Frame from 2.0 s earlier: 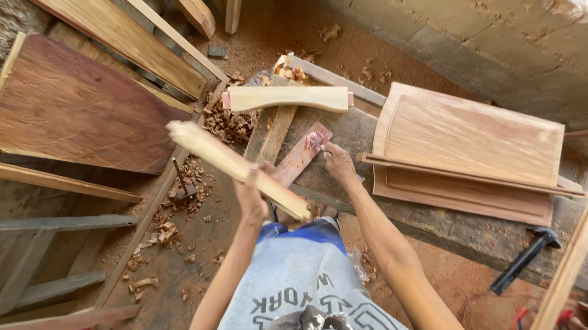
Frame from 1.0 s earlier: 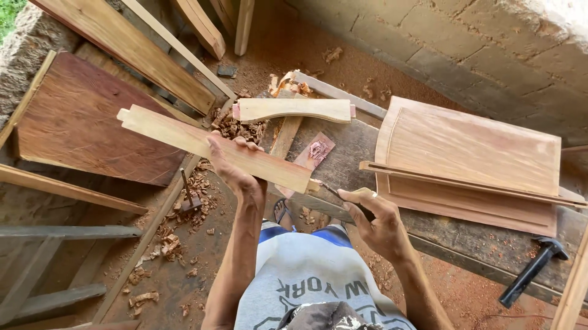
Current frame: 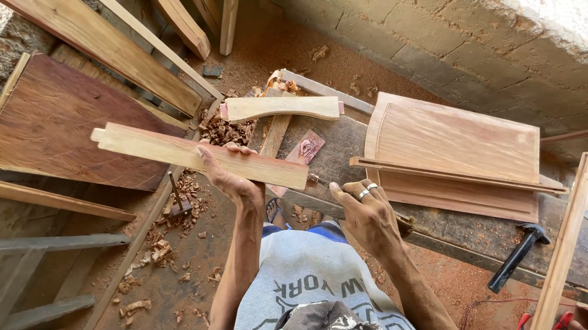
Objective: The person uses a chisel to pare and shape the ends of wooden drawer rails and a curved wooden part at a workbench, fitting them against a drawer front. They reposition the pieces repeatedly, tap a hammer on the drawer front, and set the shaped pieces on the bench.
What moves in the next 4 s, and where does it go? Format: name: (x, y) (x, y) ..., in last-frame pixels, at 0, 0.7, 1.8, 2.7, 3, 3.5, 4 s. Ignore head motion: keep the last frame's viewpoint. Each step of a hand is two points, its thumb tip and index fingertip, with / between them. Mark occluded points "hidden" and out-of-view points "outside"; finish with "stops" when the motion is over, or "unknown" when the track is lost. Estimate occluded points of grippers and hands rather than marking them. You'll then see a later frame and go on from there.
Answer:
straight wooden rail with tenons: (203, 156) (198, 155) (252, 199) (248, 192) (251, 174) (229, 175) (230, 180)
chisel: (361, 202) (365, 214) (338, 170) (359, 177) (388, 201) (398, 217) (410, 208)
left hand: (199, 151)/(210, 140) (195, 151)/(202, 137) (263, 197)/(267, 166) (280, 198)/(282, 170) (283, 194)/(299, 163) (286, 195)/(297, 165) (285, 200)/(298, 170)
right hand: (344, 203)/(333, 186) (351, 212)/(345, 197) (325, 161)/(323, 156) (348, 176)/(342, 169) (369, 204)/(362, 191) (382, 213)/(364, 198) (388, 218)/(368, 204)

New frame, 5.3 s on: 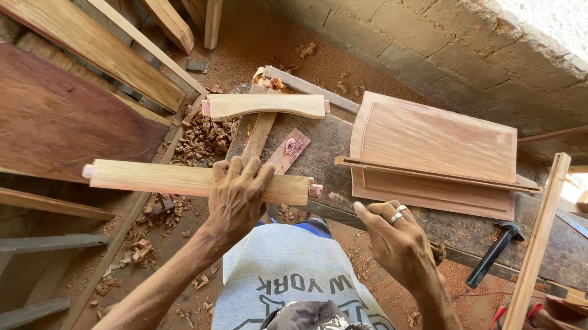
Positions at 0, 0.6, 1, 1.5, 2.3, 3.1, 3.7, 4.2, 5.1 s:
straight wooden rail with tenons: (200, 182) (211, 198) (227, 210) (226, 209) (213, 221) (211, 226) (218, 213) (223, 217) (219, 212)
chisel: (386, 223) (351, 198) (318, 169) (316, 167) (362, 184) (384, 192) (324, 166) (319, 166) (361, 185)
left hand: (262, 197)/(268, 170) (258, 184)/(247, 162) (276, 194)/(269, 179) (276, 189)/(265, 178) (289, 194)/(286, 192) (294, 210)/(290, 204) (279, 205)/(271, 189) (280, 202)/(272, 184) (293, 195)/(288, 190)
right hand: (366, 224)/(355, 206) (336, 197)/(330, 186) (309, 163)/(307, 157) (306, 163)/(302, 158) (348, 192)/(331, 179) (360, 207)/(342, 198) (313, 160)/(310, 154) (308, 160)/(304, 155) (346, 191)/(334, 184)

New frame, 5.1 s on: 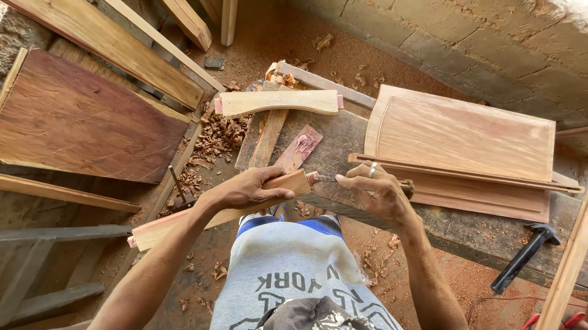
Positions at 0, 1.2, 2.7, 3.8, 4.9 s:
straight wooden rail with tenons: (221, 211) (220, 224) (233, 187) (211, 186) (223, 181)
chisel: (366, 183) (369, 199) (353, 244) (374, 219) (394, 197)
left hand: (293, 195)/(291, 188) (292, 215)/(284, 207) (270, 185)/(284, 162) (270, 193)/(290, 172) (273, 210)/(288, 194)
right hand: (350, 189)/(337, 182) (351, 204)/(344, 199) (341, 212)/(335, 206) (358, 220)/(344, 204) (370, 210)/(346, 209)

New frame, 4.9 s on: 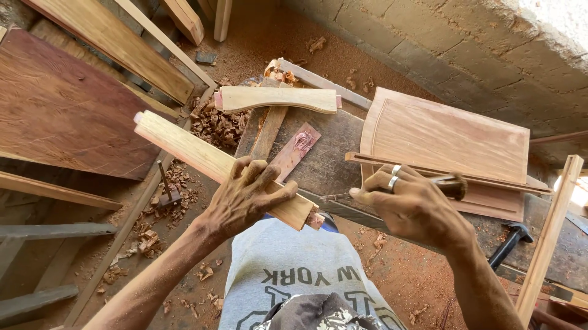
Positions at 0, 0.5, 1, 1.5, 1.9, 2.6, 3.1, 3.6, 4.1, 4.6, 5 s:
straight wooden rail with tenons: (227, 171) (223, 162) (226, 174) (240, 195) (235, 197) (219, 184) (224, 185) (235, 188) (243, 224) (243, 236) (242, 236)
chisel: (400, 191) (383, 208) (391, 171) (333, 159) (331, 147) (366, 183) (365, 183) (385, 179) (376, 179) (365, 184) (378, 185)
left hand: (276, 202)/(293, 187) (275, 195)/(296, 191) (269, 189)/(275, 167) (278, 197)/(287, 183) (280, 186)/(283, 180) (270, 184)/(281, 162) (276, 188)/(290, 166) (279, 194)/(294, 176) (293, 196)/(290, 179) (295, 194)/(289, 196) (292, 198)/(286, 199)
right hand: (375, 204)/(353, 201) (367, 216)/(352, 217) (365, 172)/(359, 167) (316, 153)/(311, 150) (315, 148)/(314, 149) (348, 184)/(339, 174) (349, 186)/(335, 176) (361, 183)/(348, 179) (357, 177)/(352, 169) (347, 183)/(338, 175) (357, 188)/(341, 180)

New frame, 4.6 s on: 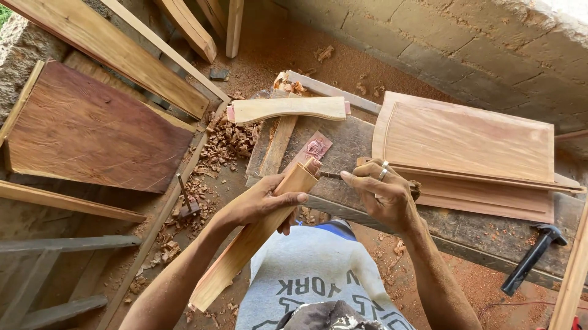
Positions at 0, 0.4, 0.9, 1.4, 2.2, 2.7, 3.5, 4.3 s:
straight wooden rail with tenons: (253, 237) (251, 238) (230, 199) (191, 190) (258, 146) (229, 184) (301, 112) (310, 96)
curved wooden rail: (288, 107) (288, 107) (288, 107) (288, 107) (288, 107) (288, 107) (525, 107) (554, 212)
chisel: (372, 183) (386, 184) (369, 190) (341, 181) (338, 160) stops
left hand: (304, 196)/(299, 199) (301, 200)/(296, 201) (250, 167)/(248, 153) (132, 173)/(146, 169) (204, 166)/(208, 163) (195, 227)/(208, 218) (265, 125)/(273, 129) (370, 153)/(380, 129)
right hand: (355, 184)/(345, 176) (366, 188)/(349, 181) (355, 189)/(352, 180) (327, 180)/(322, 174) (380, 191)/(389, 178) (321, 108)/(330, 75) (513, 145)/(553, 138) (546, 241)/(574, 239)

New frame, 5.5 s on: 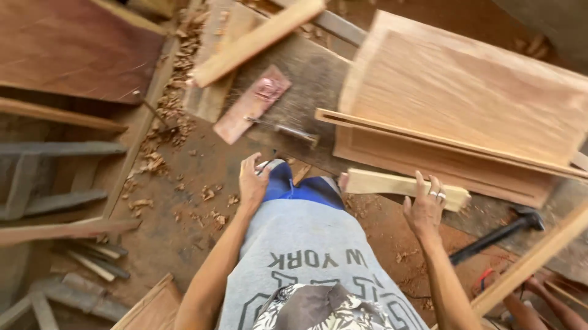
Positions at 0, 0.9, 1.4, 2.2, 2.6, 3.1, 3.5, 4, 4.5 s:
chisel: (285, 130) (316, 146) (332, 149) (385, 133) (382, 138) (383, 142) (350, 112) (330, 103) (336, 106)
small board with pink glue: (252, 105) (272, 122) (291, 135) (284, 101) stops
left hand: (268, 165)/(258, 152) (264, 158)/(248, 127) (281, 170)/(263, 139) (320, 131)/(317, 99) (317, 123)/(322, 103) (317, 126)/(322, 105) (303, 123)/(291, 105) (288, 122)/(270, 100) (287, 121)/(270, 100)
right hand: (400, 191)/(408, 166) (308, 145)/(306, 134) (321, 143)/(314, 131) (373, 129)/(364, 125) (369, 131)/(361, 129) (371, 135)/(363, 130) (339, 109)/(334, 103) (316, 107)/(313, 97) (320, 107)/(319, 101)

